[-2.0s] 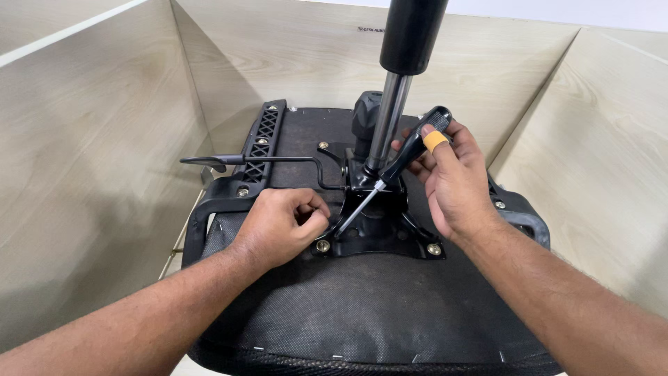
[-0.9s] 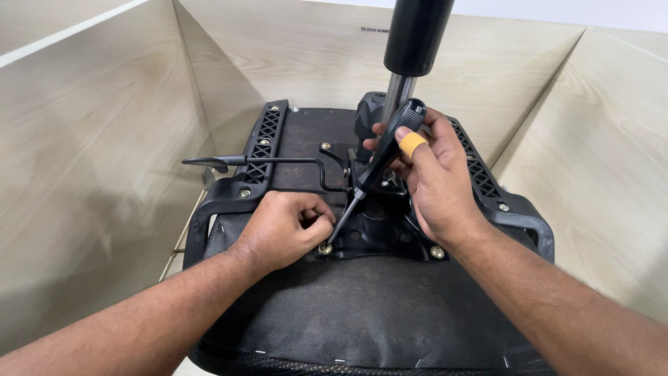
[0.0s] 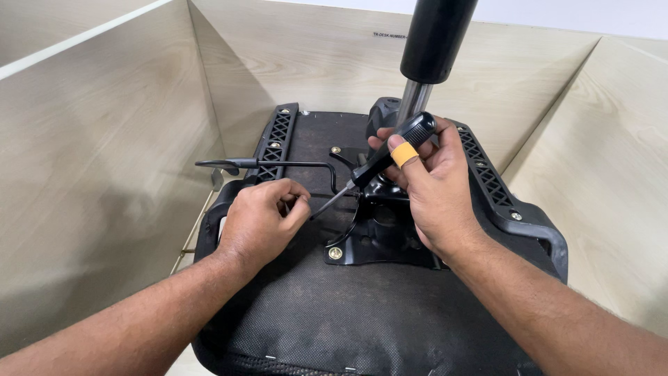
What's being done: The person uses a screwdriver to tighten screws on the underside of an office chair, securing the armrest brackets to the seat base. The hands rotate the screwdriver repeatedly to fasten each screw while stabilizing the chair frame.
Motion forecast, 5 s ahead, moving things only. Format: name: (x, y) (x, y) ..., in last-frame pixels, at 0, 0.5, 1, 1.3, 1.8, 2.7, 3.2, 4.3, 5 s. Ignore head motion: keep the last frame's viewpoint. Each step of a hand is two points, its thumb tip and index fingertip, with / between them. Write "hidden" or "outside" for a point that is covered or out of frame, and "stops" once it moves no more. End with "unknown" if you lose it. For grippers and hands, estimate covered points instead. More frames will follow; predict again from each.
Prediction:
black-handled screwdriver: (380, 162) (372, 154) (347, 137) (341, 131) (335, 124) (315, 126) (308, 122) (301, 120) (295, 119)
left hand: (305, 202)/(303, 200) (291, 192)/(289, 190) (268, 191)/(266, 188) (262, 186)/(266, 178) (256, 164)/(261, 172) (248, 180)/(251, 177) (251, 179)/(255, 180) (254, 178)/(254, 194) (253, 184)/(254, 178)
right hand: (396, 138)/(406, 123) (390, 132)/(401, 114) (363, 115)/(374, 99) (358, 108)/(368, 93) (350, 98)/(361, 85) (329, 103)/(337, 90) (320, 96)/(327, 79) (312, 98)/(317, 72) (308, 103)/(303, 69)

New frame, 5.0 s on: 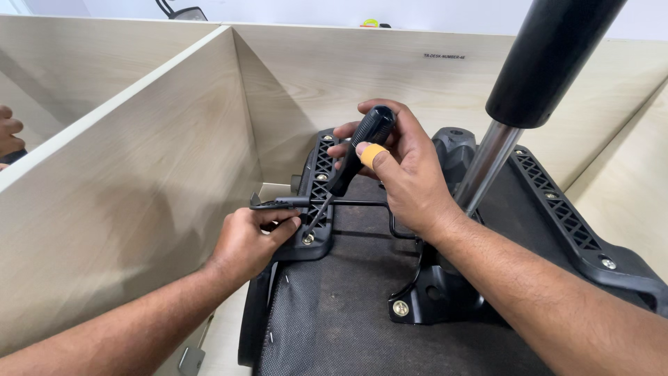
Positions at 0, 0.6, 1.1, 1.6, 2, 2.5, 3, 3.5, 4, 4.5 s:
black-handled screwdriver: (351, 165) (355, 170) (354, 171) (352, 169) (349, 171) (345, 168) (341, 166) (335, 167) (325, 160) (318, 159)
left hand: (296, 224)/(297, 215) (306, 240)/(313, 226) (295, 251)/(311, 221) (300, 250)/(310, 229) (303, 252)/(310, 232) (306, 246)/(310, 230) (306, 244)/(310, 230) stops
right hand: (367, 149)/(361, 109) (369, 151)/(364, 113) (367, 153)/(364, 114) (365, 151)/(363, 113) (357, 152)/(358, 114) (350, 158)/(352, 114) (347, 153)/(347, 111) (337, 139)/(336, 108) (328, 133)/(325, 116) (322, 135)/(326, 113)

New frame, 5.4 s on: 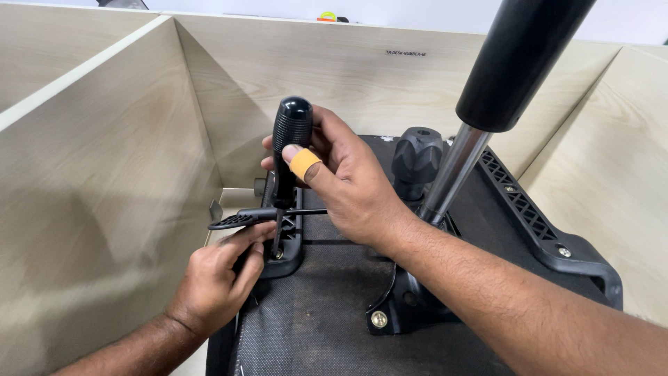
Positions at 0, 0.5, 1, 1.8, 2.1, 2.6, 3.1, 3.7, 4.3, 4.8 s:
left hand: (261, 248)/(270, 224) (266, 250)/(273, 229) (284, 245)/(283, 225) (286, 245)/(283, 233) (286, 245)/(281, 234) stops
right hand: (291, 150)/(284, 118) (303, 146)/(295, 115) (302, 148)/(290, 119) (315, 109)/(273, 125) (296, 106)/(271, 137) (247, 137)/(261, 139) (249, 145)/(257, 143) (254, 139)/(274, 146) (232, 153)/(252, 151) (253, 143)/(270, 143)

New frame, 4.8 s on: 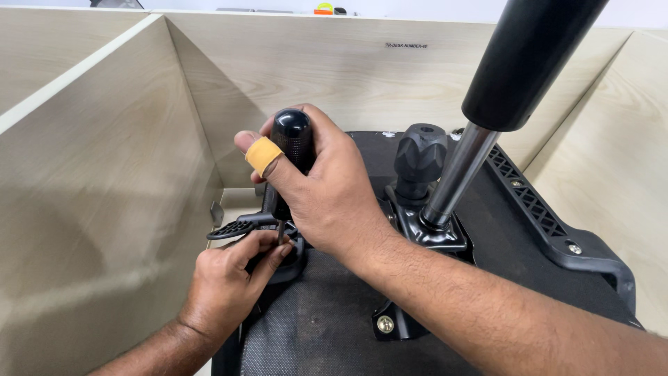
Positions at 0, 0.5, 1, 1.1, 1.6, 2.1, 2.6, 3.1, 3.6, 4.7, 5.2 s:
right hand: (246, 148)/(265, 147) (234, 166)/(251, 159) (249, 147)/(265, 138) (252, 156)/(267, 142) (248, 172)/(250, 149) (251, 168)/(281, 123) (264, 167)/(264, 108) (267, 164)/(287, 97) (261, 178)/(273, 97) (266, 183)/(290, 104) (281, 188)/(289, 117)

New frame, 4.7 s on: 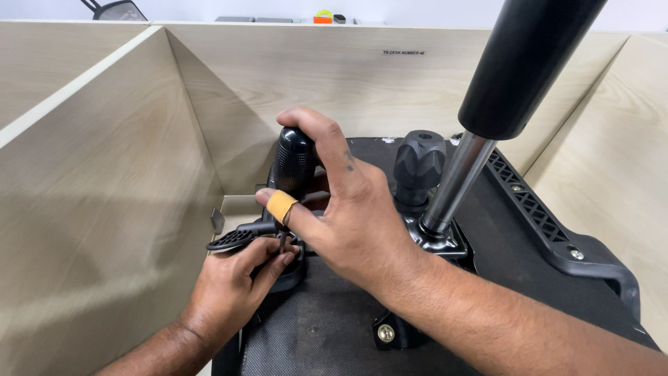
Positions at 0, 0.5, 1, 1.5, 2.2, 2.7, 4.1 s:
black-handled screwdriver: (288, 186) (293, 187) (288, 186) (290, 185) (294, 185) (282, 190) (301, 193)
right hand: (261, 194)/(285, 114) (277, 198)/(284, 127) (261, 178)/(280, 149) (279, 171)/(271, 144) (274, 160)/(285, 149) (261, 164)/(269, 125) (275, 165)/(294, 156)

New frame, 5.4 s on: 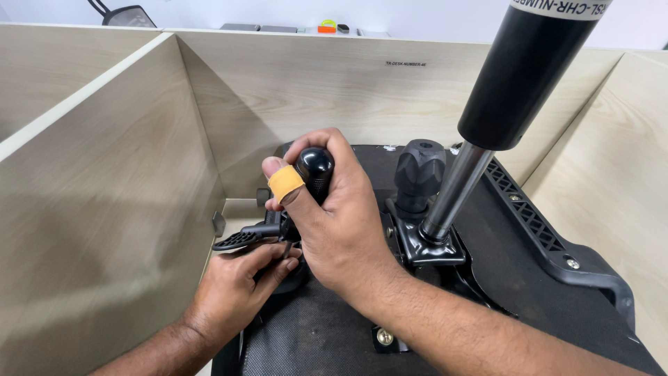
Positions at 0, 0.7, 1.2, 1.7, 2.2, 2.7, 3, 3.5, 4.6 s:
black-handled screwdriver: (302, 198) (297, 199) (298, 197) (287, 199) (290, 194) (291, 193) (292, 197) (286, 194) (292, 186)
right hand: (271, 171)/(289, 166) (271, 155)/(291, 152) (263, 163)/(279, 165) (254, 167)/(269, 163) (266, 178)/(280, 159) (270, 177)/(278, 145) (260, 188)/(285, 171) (274, 190)/(266, 169) (287, 169)/(277, 155)

